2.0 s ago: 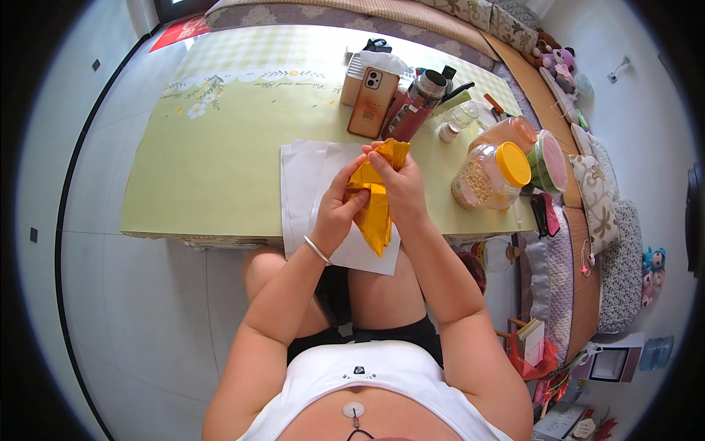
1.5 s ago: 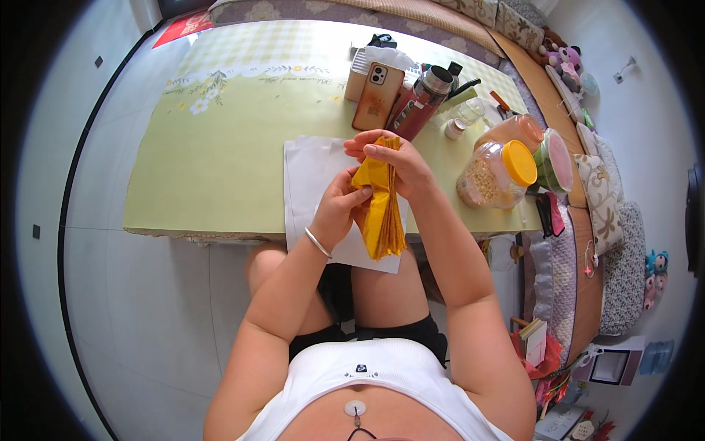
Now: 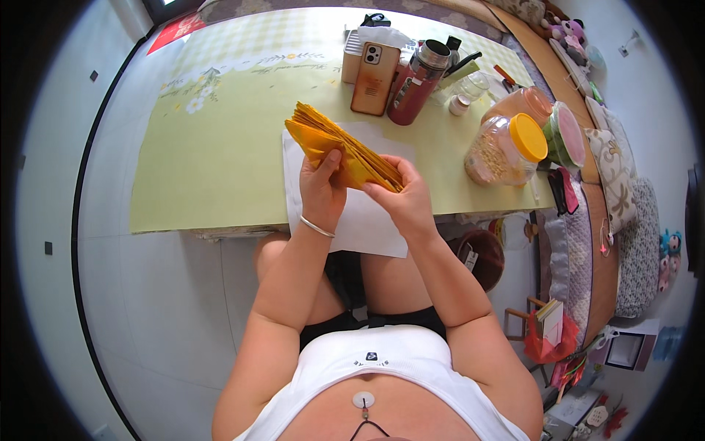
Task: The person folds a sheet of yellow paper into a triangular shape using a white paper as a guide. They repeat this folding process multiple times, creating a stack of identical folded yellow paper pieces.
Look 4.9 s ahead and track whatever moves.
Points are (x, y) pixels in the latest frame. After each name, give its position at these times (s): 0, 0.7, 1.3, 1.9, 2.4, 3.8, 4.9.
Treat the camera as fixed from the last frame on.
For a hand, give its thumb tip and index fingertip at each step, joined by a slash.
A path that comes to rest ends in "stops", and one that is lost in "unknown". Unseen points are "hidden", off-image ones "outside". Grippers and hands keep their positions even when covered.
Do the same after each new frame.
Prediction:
stack of folded gold paper triangles: (344, 152) (334, 168) (334, 176) (340, 173) (360, 183) (361, 193) (379, 167)
left hand: (334, 150)/(330, 137) (329, 155)/(338, 140) (330, 160)/(346, 138) (348, 163)/(343, 137) (381, 188)/(361, 143) (378, 194)/(380, 165) (368, 172)/(367, 164)
right hand: (366, 182)/(377, 159) (365, 197)/(367, 180) (356, 236)/(381, 168) (417, 170)/(386, 162) (355, 176)/(367, 119) (356, 151)/(364, 113) (404, 135)/(397, 131)

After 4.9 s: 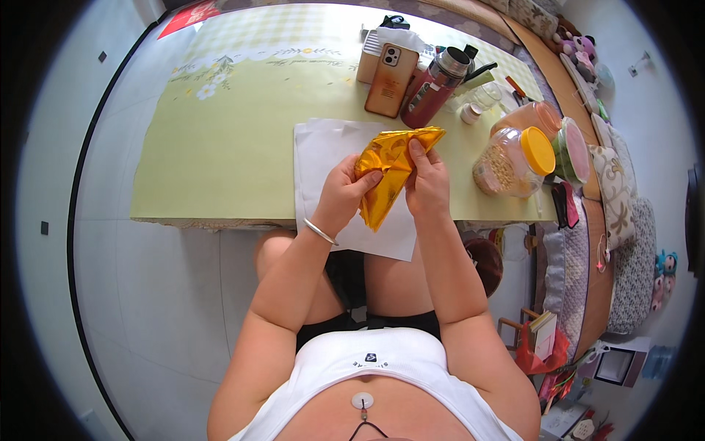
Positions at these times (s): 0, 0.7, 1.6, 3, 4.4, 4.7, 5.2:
stack of folded gold paper triangles: (391, 169) (404, 176) (378, 172) (390, 170) (429, 136) (429, 131) (442, 121)
left hand: (380, 173)/(379, 165) (361, 156)/(385, 161) (369, 166)/(371, 157) (364, 165)/(372, 154) (374, 182)/(372, 170) (365, 184)/(362, 171) (369, 184)/(366, 172)
right hand: (418, 139)/(411, 135) (431, 147)/(419, 141) (383, 174)/(382, 164) (393, 175)/(389, 169) (433, 145)/(432, 145) (435, 140)/(436, 136) (434, 132)/(445, 114)

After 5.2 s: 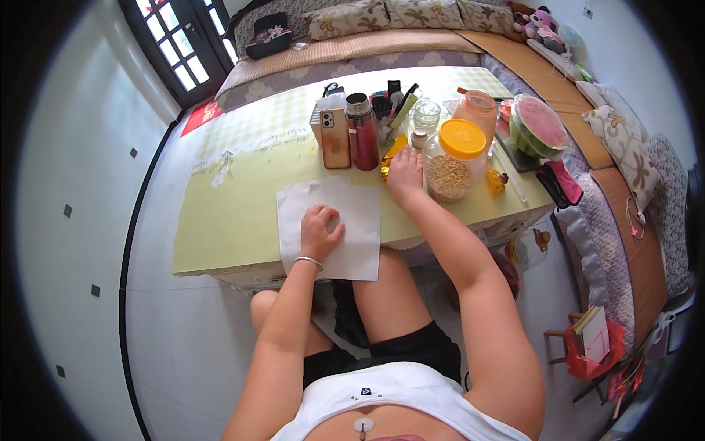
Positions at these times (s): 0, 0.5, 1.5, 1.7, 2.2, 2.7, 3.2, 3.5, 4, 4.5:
stack of folded gold paper triangles: (393, 155) (399, 170) stops
gold foil sheet with white back: (348, 226) (348, 226) (319, 229) (311, 228) (319, 232) stops
left hand: (340, 226)/(335, 216) (340, 224)/(336, 215) (299, 268)/(304, 232) (299, 284)/(301, 235) (296, 247)/(291, 242) (295, 248)/(274, 229) (293, 247)/(268, 229) (292, 240)/(291, 227) (335, 274)/(329, 239) (323, 277)/(311, 237)
right hand: (396, 167)/(402, 148) (347, 257)/(354, 222) (366, 258)/(345, 245) (349, 247)/(335, 243) (344, 224)/(350, 223) (346, 220)/(358, 224) (347, 221)/(359, 224) (346, 221)/(357, 224) (349, 222)/(358, 221) (334, 263)/(332, 224)

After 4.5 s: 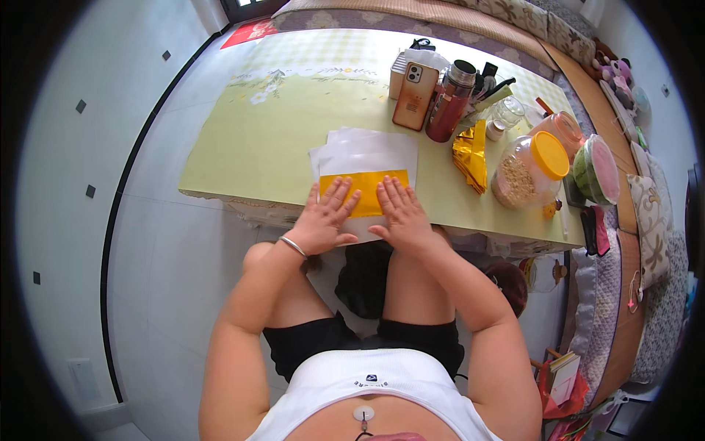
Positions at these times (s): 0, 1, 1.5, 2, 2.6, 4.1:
gold foil sheet with white back: (365, 192) (364, 180) (363, 177) (362, 176) (365, 184) (364, 194)
left hand: (355, 237)/(356, 191) (334, 185)/(331, 163) (324, 168)/(328, 165) (328, 166)/(330, 169) (332, 173)/(332, 179) (331, 193)/(318, 196)
right hand: (371, 226)/(383, 184) (383, 196)/(391, 176) (395, 176)/(406, 157) (399, 163)/(398, 167) (403, 175)/(403, 183) (398, 190)/(408, 197)

